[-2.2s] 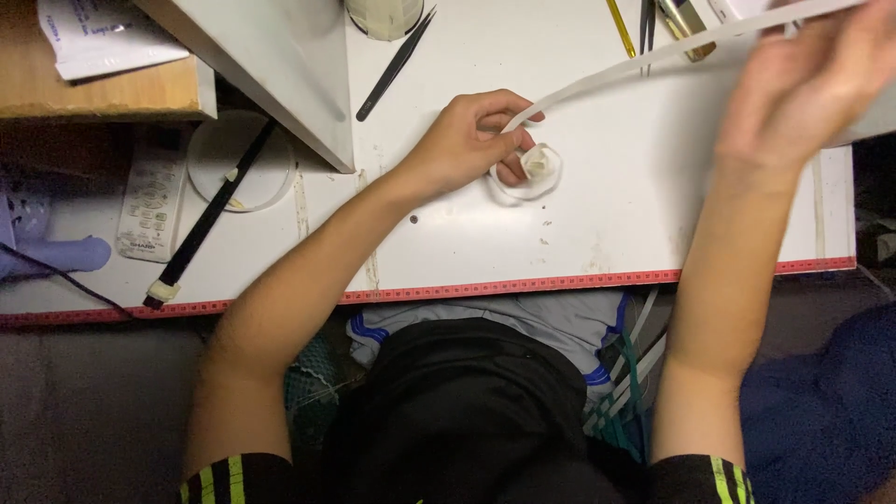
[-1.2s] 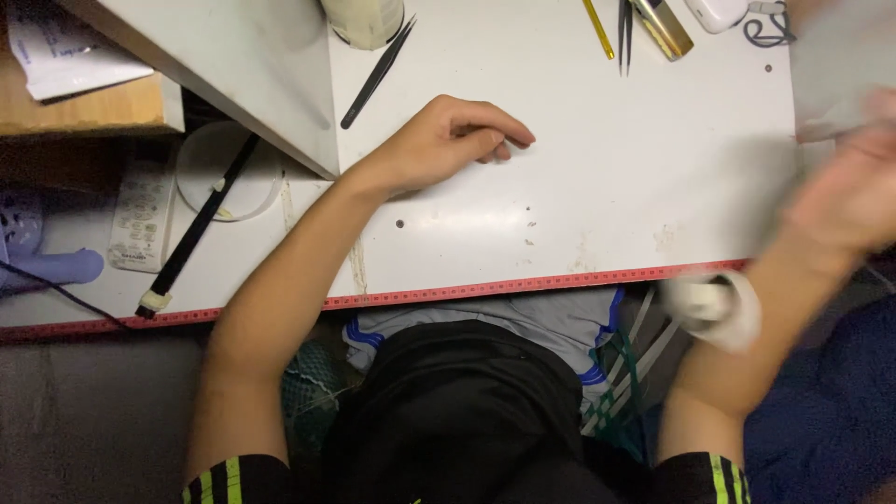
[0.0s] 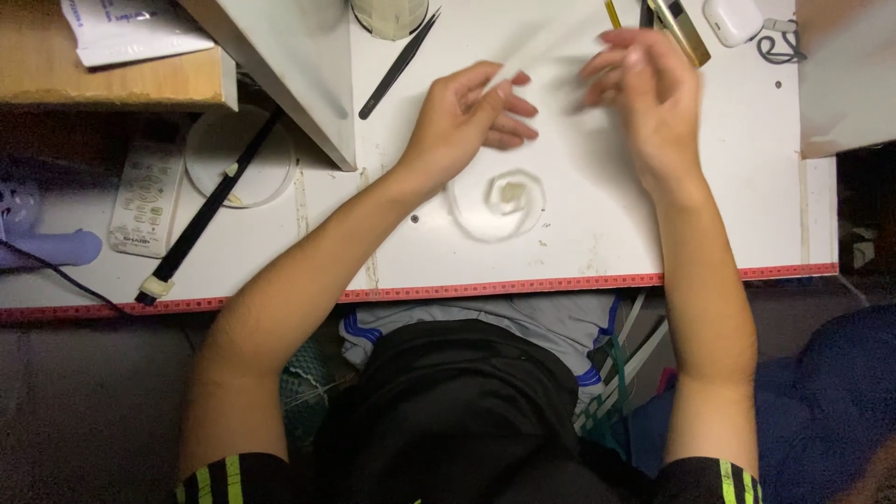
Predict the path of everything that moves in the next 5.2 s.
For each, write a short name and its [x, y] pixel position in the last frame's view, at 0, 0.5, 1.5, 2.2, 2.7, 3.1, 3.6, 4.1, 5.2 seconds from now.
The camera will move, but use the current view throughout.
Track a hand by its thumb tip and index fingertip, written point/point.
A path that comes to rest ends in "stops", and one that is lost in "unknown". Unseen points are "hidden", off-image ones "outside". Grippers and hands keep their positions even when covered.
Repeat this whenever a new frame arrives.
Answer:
white plastic strap: [497, 210] [526, 182] [530, 127] [493, 208] [572, 224] [610, 250] [606, 248] [582, 203] [521, 111]
left hand: [510, 83]/[526, 85] [428, 22]/[493, 24] [542, 120]/[553, 105] [471, 24]/[516, 30] [515, 111]/[501, 101] [511, 124]/[514, 126] [498, 85]/[515, 73] [505, 71]/[516, 68] [519, 104]/[523, 95]
right hand: [631, 51]/[605, 42] [541, 133]/[542, 116] [532, 134]/[523, 152] [531, 118]/[522, 130] [606, 137]/[594, 153] [657, 164]/[647, 179] [657, 180]/[643, 188] [576, 220]/[574, 209] [524, 131]/[504, 111]

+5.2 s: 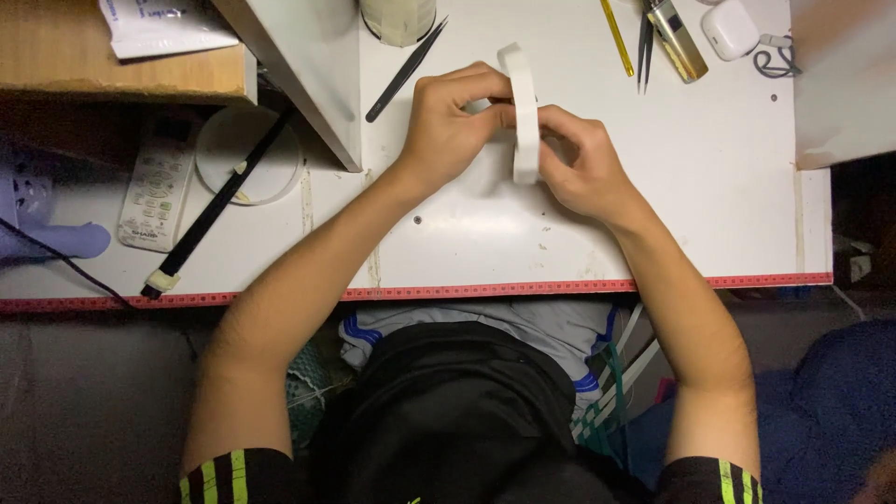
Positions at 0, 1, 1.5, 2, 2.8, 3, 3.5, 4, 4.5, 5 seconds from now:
white plastic strap: [525, 119] [549, 135] [562, 137] [540, 117] [557, 133] [523, 120] [571, 140] [541, 128] [529, 131] [564, 135]
left hand: [523, 112]/[527, 104] [516, 117]/[528, 126] [531, 118]/[524, 134] [527, 115]/[534, 126] [538, 125]/[529, 141] [516, 124]/[516, 141] [531, 127]/[534, 152] [520, 122]/[528, 137] [532, 140]/[528, 170] [536, 138]/[533, 155]
right hand: [528, 138]/[508, 119] [550, 115]/[538, 119] [541, 119]/[540, 130] [543, 116]/[552, 146] [543, 115]/[551, 135] [542, 117]/[541, 111] [537, 127]/[544, 136] [544, 133]/[542, 143] [544, 154]/[544, 147] [552, 135]/[545, 146]

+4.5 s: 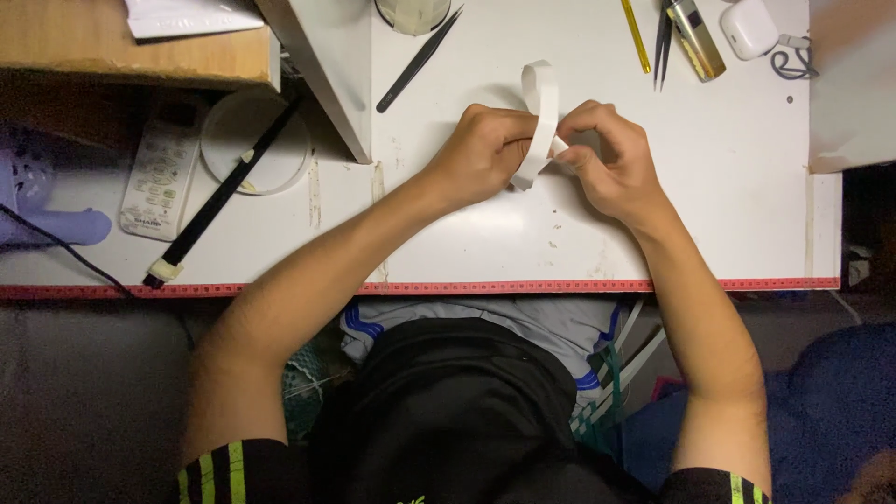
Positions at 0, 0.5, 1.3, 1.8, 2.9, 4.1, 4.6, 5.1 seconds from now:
white plastic strap: [545, 126] [580, 131] [542, 123] [562, 126] [528, 129] [552, 131] [561, 119] [535, 131]
left hand: [549, 136]/[543, 166] [551, 134]/[547, 151] [526, 127]/[536, 138] [541, 131]/[543, 135] [542, 133]/[547, 147] [529, 132]/[551, 137] [548, 131]/[543, 141] [535, 139]/[536, 153]
right hand: [560, 150]/[558, 143] [568, 131]/[561, 141] [564, 127]/[556, 127] [588, 128]/[560, 121] [566, 120]/[560, 115] [565, 130]/[555, 134] [567, 128]/[575, 164] [561, 130]/[556, 136]

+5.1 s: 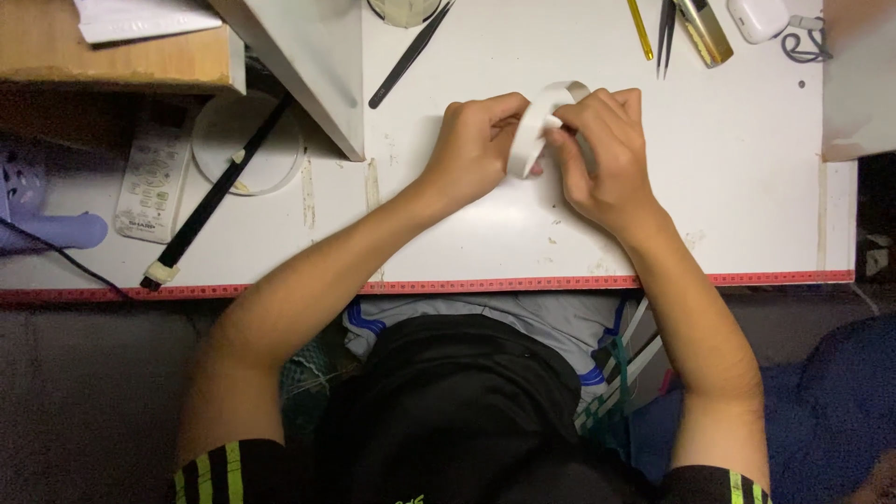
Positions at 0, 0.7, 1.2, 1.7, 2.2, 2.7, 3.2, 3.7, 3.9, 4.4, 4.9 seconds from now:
white plastic strap: [532, 126] [548, 122] [537, 128] [555, 117] [543, 129] [592, 157] [587, 196] [590, 205] [591, 222] [588, 189] [523, 268]
left hand: [532, 134]/[533, 148] [541, 135]/[553, 135] [541, 140]/[555, 150] [547, 140]/[552, 151] [557, 152]/[565, 146] [543, 131]/[553, 133] [546, 131]/[561, 145] [560, 145]/[563, 149] [558, 148]/[559, 151] [546, 141]/[556, 140] [518, 127]/[547, 134]
right hand: [558, 124]/[554, 130] [553, 126]/[553, 143] [546, 141]/[548, 143] [557, 135]/[569, 148] [569, 131]/[563, 139] [555, 127]/[543, 126] [545, 145]/[550, 142] [551, 130]/[568, 137] [564, 128]/[562, 143] [552, 129]/[551, 130] [554, 132]/[554, 130]

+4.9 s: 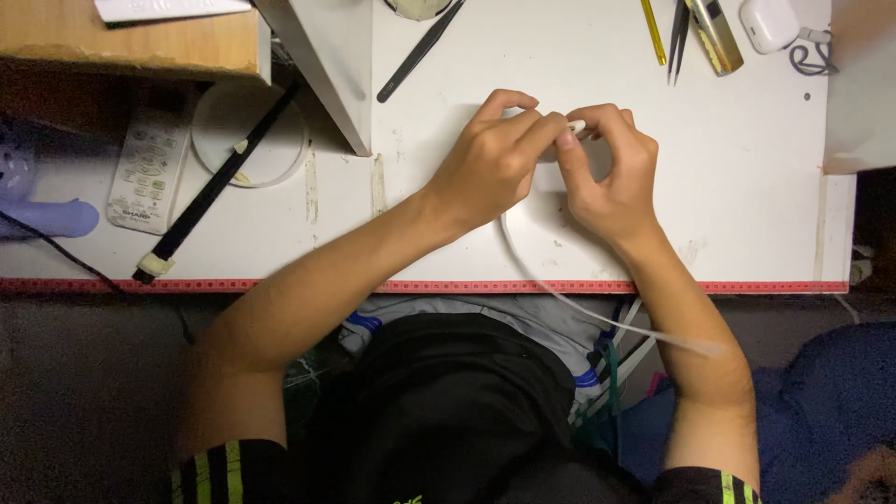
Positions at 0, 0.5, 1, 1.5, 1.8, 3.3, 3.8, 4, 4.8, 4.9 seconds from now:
white plastic strap: [529, 269] [535, 263] [519, 226] [602, 225] [566, 242] [524, 192] [494, 254] [497, 256] [466, 275] [461, 275]
left hand: [531, 124]/[560, 133] [546, 122]/[568, 127] [554, 140]/[570, 139] [558, 139]/[573, 140] [562, 147]/[567, 138] [567, 135]/[561, 154] [557, 143]/[553, 157] [553, 144]/[549, 155] [550, 146]/[561, 151] [549, 144]/[565, 145]
right hand: [566, 131]/[565, 129] [568, 130]/[562, 132] [577, 130]/[578, 127] [575, 131]/[577, 130] [576, 132]/[575, 130] [576, 126]/[585, 139] [566, 125]/[565, 150] [568, 130]/[563, 143] [564, 135]/[567, 137] [564, 134]/[566, 136]

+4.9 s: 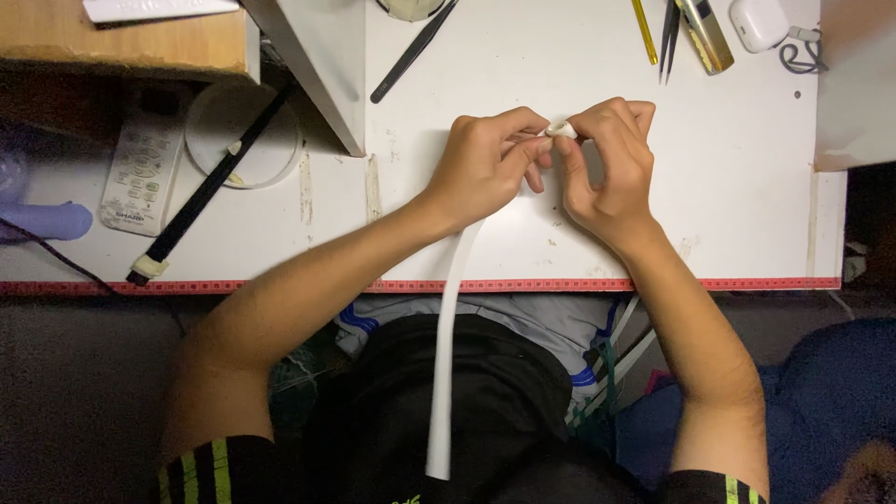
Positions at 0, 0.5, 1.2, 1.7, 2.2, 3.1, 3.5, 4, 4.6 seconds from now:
white plastic strap: [456, 273] [568, 259] [462, 255] [455, 254] [456, 239] [463, 248] [464, 243] [488, 234] [502, 230]
left hand: [543, 142]/[558, 144] [556, 142]/[553, 141] [546, 139]/[558, 140] [543, 133]/[559, 140] [548, 137]/[556, 163] [537, 133]/[544, 148] [520, 128]/[522, 151] [551, 143]/[537, 149] [548, 149]/[547, 147]
right hand: [557, 132]/[559, 134] [564, 128]/[566, 130] [572, 126]/[561, 137] [564, 130]/[555, 130] [552, 148]/[561, 136] [564, 134]/[561, 133] [560, 142]/[548, 136] [549, 138]/[554, 135] [543, 145]/[556, 145]

